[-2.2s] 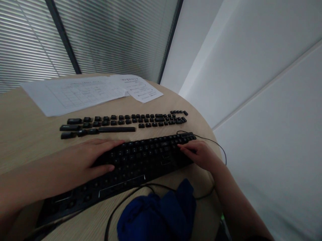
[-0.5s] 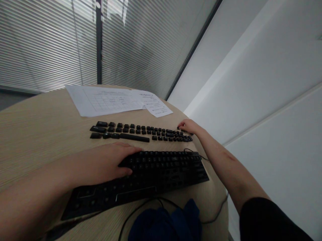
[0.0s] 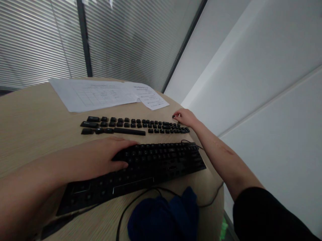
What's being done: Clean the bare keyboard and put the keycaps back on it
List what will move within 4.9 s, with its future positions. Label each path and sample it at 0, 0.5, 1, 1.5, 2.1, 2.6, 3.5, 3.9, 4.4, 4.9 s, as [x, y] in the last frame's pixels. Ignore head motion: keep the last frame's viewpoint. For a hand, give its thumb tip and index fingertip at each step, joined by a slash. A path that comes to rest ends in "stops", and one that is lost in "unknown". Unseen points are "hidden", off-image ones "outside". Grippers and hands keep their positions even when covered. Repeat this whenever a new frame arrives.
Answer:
small black keycap: [174, 116] [191, 150] [187, 151] [186, 152] [187, 151] hidden hidden hidden hidden hidden
small black keycap: [180, 122] [180, 122] [180, 122] [180, 122] [180, 122] [180, 122] [179, 122] [184, 119] [194, 150] [192, 151]
right hand: [175, 119]/[174, 118] [192, 152]/[189, 151] [189, 154]/[185, 153] [190, 154]/[186, 155] [189, 155]/[187, 155] [196, 140]/[192, 141] [181, 123]/[179, 121] [186, 121]/[184, 120] [195, 152]/[191, 150] [194, 153]/[190, 152]

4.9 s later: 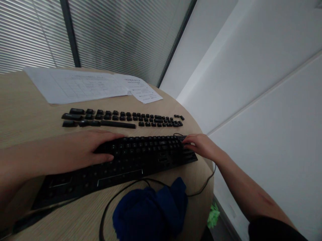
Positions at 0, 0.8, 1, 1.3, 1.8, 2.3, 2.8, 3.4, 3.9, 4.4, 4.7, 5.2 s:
small black keycap: [176, 116] [176, 116] [176, 116] [176, 116] [176, 116] [176, 116] [174, 113] [192, 142] [187, 142] stops
right hand: [185, 146]/[181, 145] [185, 146]/[182, 146] [186, 146]/[182, 146] [185, 147]/[182, 148] [185, 145]/[182, 146] [179, 116]/[176, 114] [176, 115]/[174, 114] [192, 144]/[189, 142] [189, 146]/[185, 143] [188, 146]/[183, 143] stops

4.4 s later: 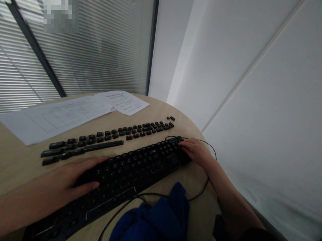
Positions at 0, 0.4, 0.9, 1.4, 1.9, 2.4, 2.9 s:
right hand: [183, 148]/[177, 146] [183, 148]/[177, 146] [183, 148]/[176, 146] [188, 155]/[177, 146] [175, 119]/[171, 118] [168, 120]/[167, 120] [173, 118]/[170, 117]

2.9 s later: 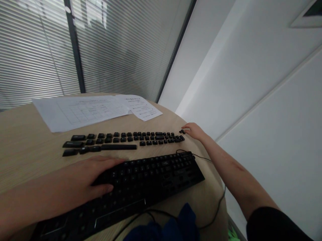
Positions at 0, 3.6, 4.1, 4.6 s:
small black keycap: [182, 131] [193, 160] stops
right hand: [185, 131]/[182, 128] [195, 162]/[192, 162] stops

